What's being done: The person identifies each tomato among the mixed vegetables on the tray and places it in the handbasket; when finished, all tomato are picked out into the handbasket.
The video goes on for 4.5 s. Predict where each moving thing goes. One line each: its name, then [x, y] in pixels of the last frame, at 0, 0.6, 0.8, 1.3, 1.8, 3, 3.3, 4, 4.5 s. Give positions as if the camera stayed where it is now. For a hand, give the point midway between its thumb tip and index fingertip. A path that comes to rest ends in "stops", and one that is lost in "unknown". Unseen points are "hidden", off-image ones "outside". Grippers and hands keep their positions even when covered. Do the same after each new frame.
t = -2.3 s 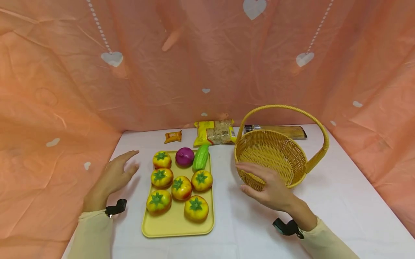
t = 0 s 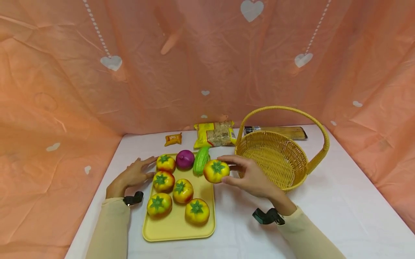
yellow-red tomato: [216, 171] [259, 161] [256, 159] [248, 163] stops
yellow-red tomato: [197, 212] [197, 212] [197, 212] [197, 212] [197, 212] [197, 212] [196, 210] [198, 213] [228, 192]
right hand: [217, 171] [260, 160] [257, 158] [247, 161] [253, 158] [204, 208] [195, 210] [196, 211] [229, 190]

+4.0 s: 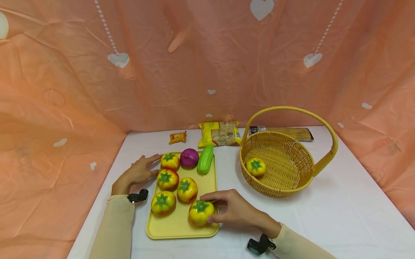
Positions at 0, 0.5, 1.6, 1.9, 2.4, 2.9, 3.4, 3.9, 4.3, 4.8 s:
yellow-red tomato: [202, 212] [234, 193] [268, 175] [261, 172] [256, 169] stops
right hand: [200, 211] [234, 190] [268, 173] [261, 171] [255, 169] [266, 166] [242, 179] [210, 189] [192, 191] [185, 188]

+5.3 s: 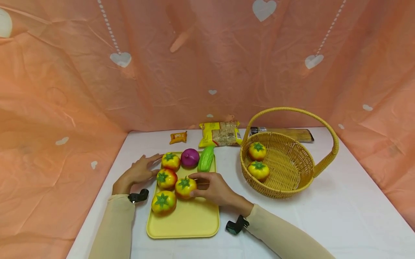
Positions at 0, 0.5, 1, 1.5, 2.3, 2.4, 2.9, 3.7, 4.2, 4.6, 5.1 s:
yellow-red tomato: [185, 188] [199, 193] [254, 179] [277, 177] [258, 172] [258, 173] [262, 174] stops
right hand: [186, 187] [200, 191] [257, 178] [279, 175] [258, 173] [258, 173] [267, 167] [213, 187] [175, 195] [165, 197] [161, 203]

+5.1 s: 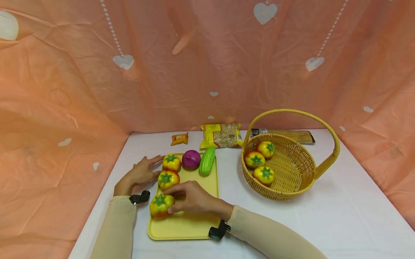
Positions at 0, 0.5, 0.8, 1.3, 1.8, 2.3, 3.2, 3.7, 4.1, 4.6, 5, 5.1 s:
yellow-red tomato: [161, 206] [164, 207] [181, 202] [231, 180] [274, 159] [275, 162] [283, 165] stops
right hand: [162, 204] [165, 204] [182, 198] [234, 177] [276, 159] [275, 161] [241, 168] [202, 169] [178, 170] [169, 175] stops

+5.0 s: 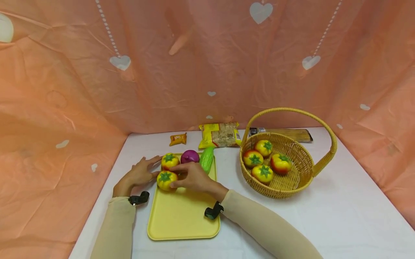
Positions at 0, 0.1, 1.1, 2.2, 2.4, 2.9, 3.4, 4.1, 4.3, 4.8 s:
yellow-red tomato: [167, 181] [167, 181] [176, 191] [281, 179] [270, 176] [255, 168] [258, 172] stops
right hand: [166, 177] [166, 178] [177, 189] [282, 177] [272, 176] [255, 168] [251, 157] [186, 155] [176, 155] [168, 158]

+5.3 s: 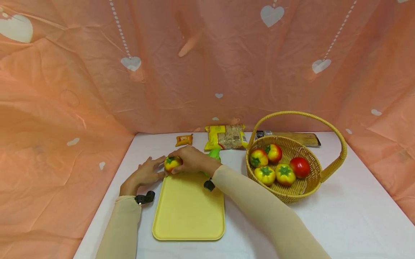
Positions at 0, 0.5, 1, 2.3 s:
yellow-red tomato: [172, 165] [177, 160] [232, 176] [287, 185]
right hand: [167, 165] [175, 158] [230, 174] [286, 171]

